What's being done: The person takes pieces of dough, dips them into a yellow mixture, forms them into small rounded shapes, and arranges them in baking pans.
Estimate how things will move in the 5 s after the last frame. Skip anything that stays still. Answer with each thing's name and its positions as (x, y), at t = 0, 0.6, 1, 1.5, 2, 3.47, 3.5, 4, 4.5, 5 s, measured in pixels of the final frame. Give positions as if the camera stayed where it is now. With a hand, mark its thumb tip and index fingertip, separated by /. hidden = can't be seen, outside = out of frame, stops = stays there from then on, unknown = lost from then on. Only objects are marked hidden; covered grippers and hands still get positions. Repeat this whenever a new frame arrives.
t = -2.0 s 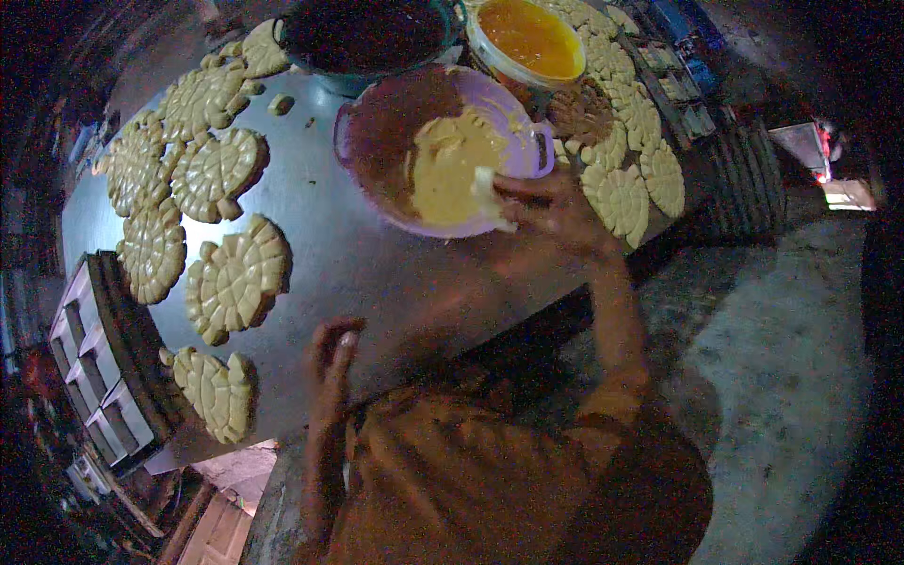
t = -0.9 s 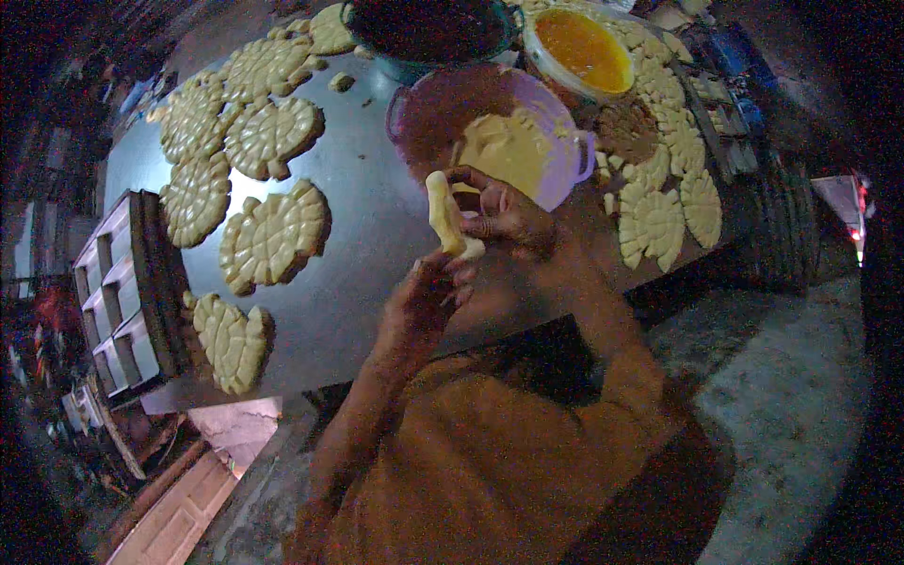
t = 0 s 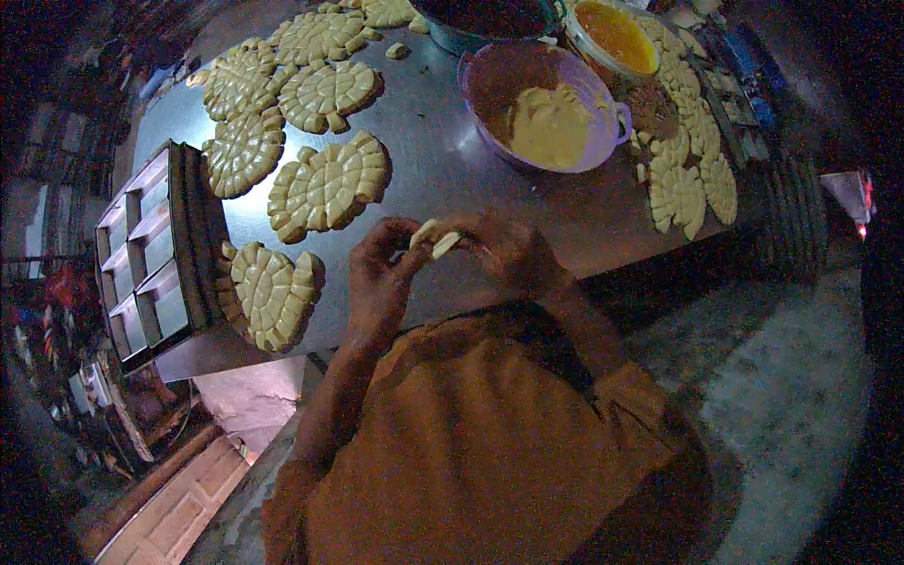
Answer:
small pale dough piece: (435, 239) (400, 248) (398, 240) (398, 247) (405, 263) hidden hidden hidden (412, 255) (412, 255)
small pale dough piece: hidden hidden hidden hidden hidden (326, 240) (336, 239) (457, 181) (558, 143) (558, 172)
left hand: (431, 244)/(425, 235) (381, 243)/(394, 235) (390, 244)/(393, 222) (385, 242)/(391, 236) (401, 269)/(400, 261) (319, 251)/(313, 242) (330, 254)/(322, 243) (504, 249)/(494, 223) (495, 237)/(493, 232) (432, 259)/(433, 255)
right hand: (459, 251)/(442, 226) (414, 266)/(398, 244) (408, 241)/(409, 231) (411, 257)/(396, 247) (406, 260)/(405, 253) (347, 241)/(345, 229) (342, 238)/(341, 226) (428, 276)/(418, 262) (580, 167)/(568, 157) (564, 170)/(560, 169)

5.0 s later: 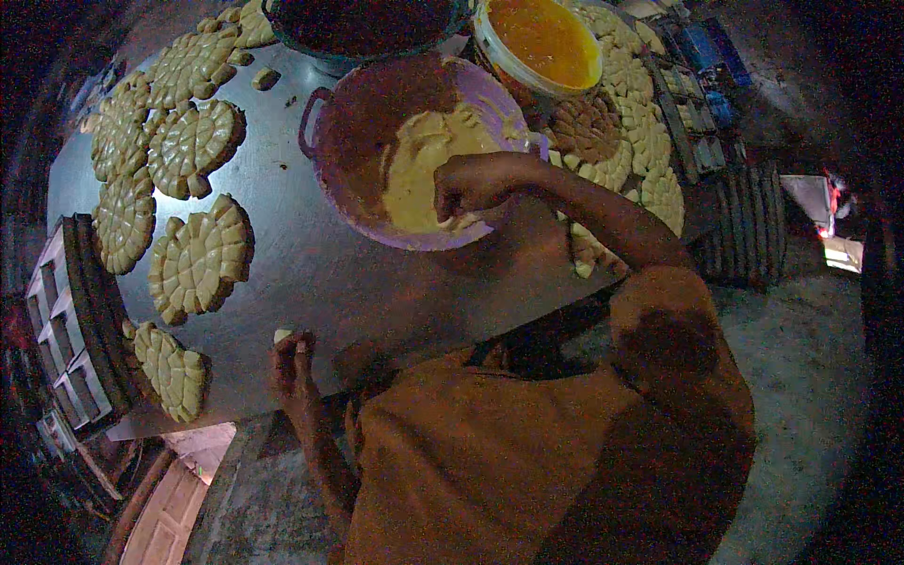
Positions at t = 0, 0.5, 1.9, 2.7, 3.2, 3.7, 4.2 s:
small pale dough piece: (449, 220) (361, 289) (256, 366) (270, 369) (270, 363) (287, 372) (299, 352)
left hand: (299, 346)/(303, 338) (337, 315)/(369, 297) (246, 364)/(255, 341) (257, 368)/(264, 352) (260, 371)/(266, 362) (272, 378)/(245, 335) (203, 361)/(196, 345)
right hand: (456, 218)/(453, 216) (373, 309)/(345, 250) (270, 391)/(244, 390) (283, 382)/(266, 375) (276, 364)/(277, 356) (285, 354)/(286, 337) (318, 354)/(295, 348)

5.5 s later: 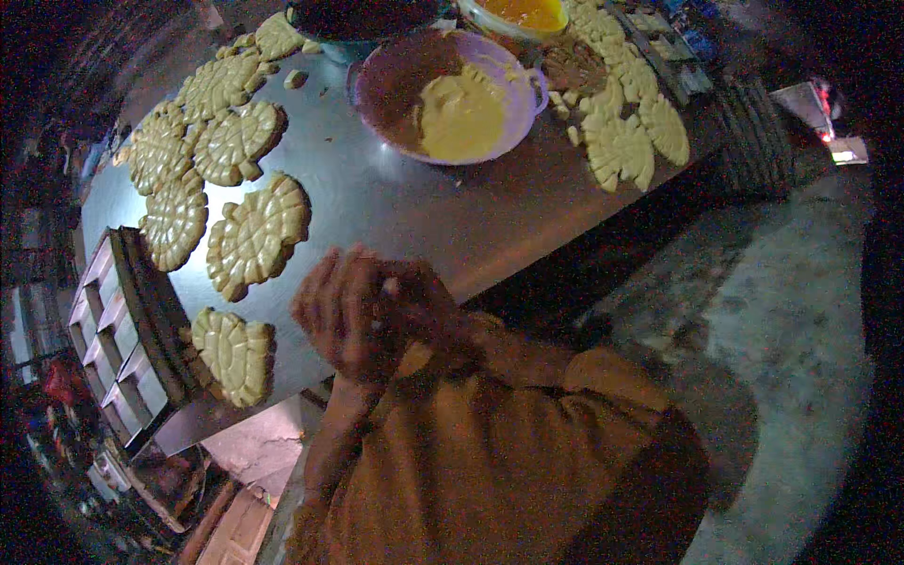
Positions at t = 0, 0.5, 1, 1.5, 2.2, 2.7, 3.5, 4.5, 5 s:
small pale dough piece: hidden (493, 170) (463, 165) (430, 160) (328, 263) (342, 304) (312, 286) (349, 321) (363, 334)
left hand: (383, 276)/(368, 259) (455, 245)/(457, 233) (360, 278)/(367, 274) (411, 219)/(437, 207) (316, 268)/(313, 258) (339, 299)/(320, 266) (319, 291)/(312, 265) (345, 305)/(353, 297) (370, 329)/(359, 310)
right hand: (384, 321)/(372, 307) (512, 192)/(497, 185) (527, 92)/(524, 84) (454, 175)/(413, 130) (372, 283)/(341, 271) (369, 281)/(351, 275) (332, 275)/(334, 268) (351, 297)/(348, 286) (381, 322)/(384, 317)

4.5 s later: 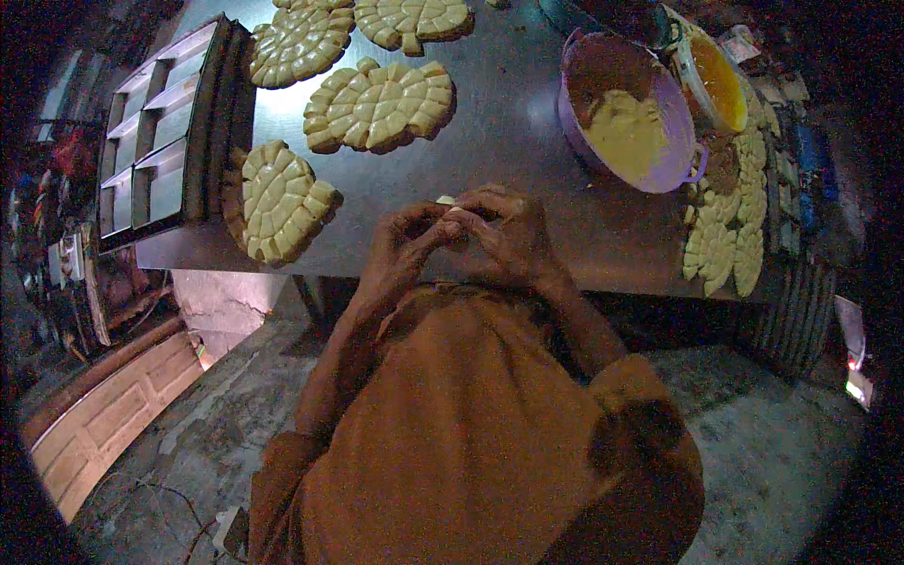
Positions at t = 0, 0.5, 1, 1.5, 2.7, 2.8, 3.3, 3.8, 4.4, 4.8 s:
small pale dough piece: (444, 238) (441, 258) (446, 263) (453, 245) (446, 247) stops
small pale dough piece: hidden hidden hidden hidden (404, 149) (410, 157) hidden hidden (745, 156) (699, 104)
left hand: (452, 221)/(457, 219) (451, 258)/(447, 233) (455, 275)/(443, 213) (429, 235)/(426, 205) (328, 222)/(321, 206) (329, 206)/(327, 193) (619, 231)/(611, 174) (675, 237)/(684, 204) (631, 201)/(626, 192) (513, 177)/(512, 185)
right hand: (458, 218)/(459, 207) (459, 257)/(462, 254) (459, 267)/(459, 221) (458, 267)/(447, 253) (408, 143)/(398, 138) (427, 156)/(413, 145) (574, 242)/(560, 197) (647, 246)/(643, 208) (744, 165)/(747, 137) (714, 113)/(695, 103)

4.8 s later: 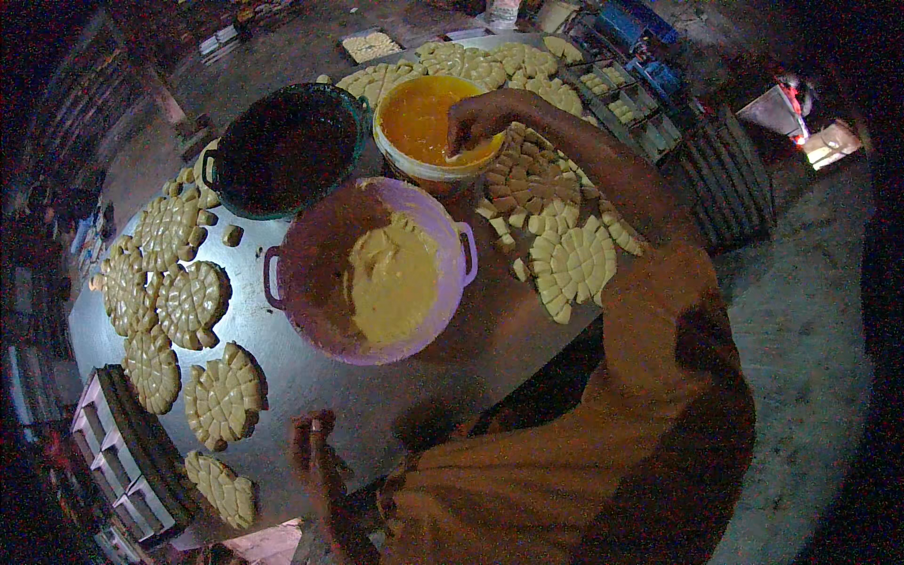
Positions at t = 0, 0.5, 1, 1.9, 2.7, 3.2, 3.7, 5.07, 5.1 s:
small pale dough piece: (452, 153) (465, 140) (364, 375) (303, 478) (278, 474) (283, 467) (296, 464) (355, 436) (354, 435)
left hand: (317, 425)/(326, 423) (340, 417)/(347, 410) (340, 407)/(359, 379) (293, 491)/(289, 476) (267, 486)/(268, 464) (273, 474)/(276, 457) (286, 478)/(292, 467) (197, 482)/(198, 479) (191, 479)/(194, 477)
right hand: (473, 145)/(448, 155) (467, 140)/(447, 135) (378, 397)/(343, 344) (310, 474)/(291, 469) (287, 488)/(276, 476) (295, 491)/(280, 472) (296, 472)/(286, 461) (364, 446)/(350, 434) (364, 446)/(349, 435)

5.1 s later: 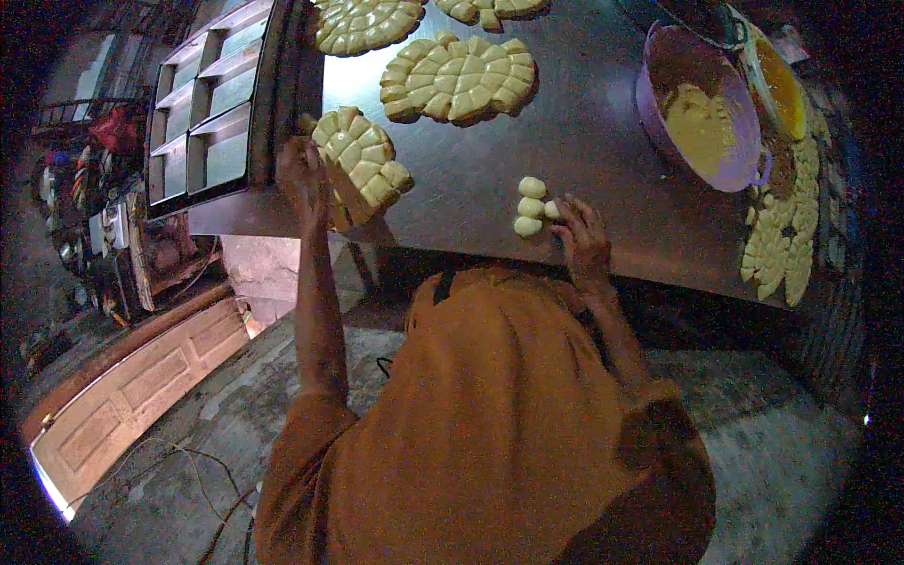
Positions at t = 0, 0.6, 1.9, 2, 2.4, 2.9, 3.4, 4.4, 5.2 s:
small pale dough piece: hidden (426, 94) (773, 94) (751, 81) (762, 98) (739, 122) (609, 151) (556, 160) (544, 161)
left hand: (313, 139)/(315, 143) (425, 108)/(424, 103) (614, 167)/(606, 166) (588, 163)/(581, 165) (573, 178)/(571, 181) (676, 162)/(683, 169) (576, 146)/(593, 150) (542, 151)/(553, 149) (546, 166)/(542, 145)
right hand: (557, 225)/(558, 203) (506, 156)/(513, 127) (782, 107)/(776, 96) (761, 94)/(753, 84) (767, 102)/(753, 89) (752, 136)/(738, 82) (637, 165)/(636, 131) (562, 197)/(565, 156) (563, 180)/(562, 163)

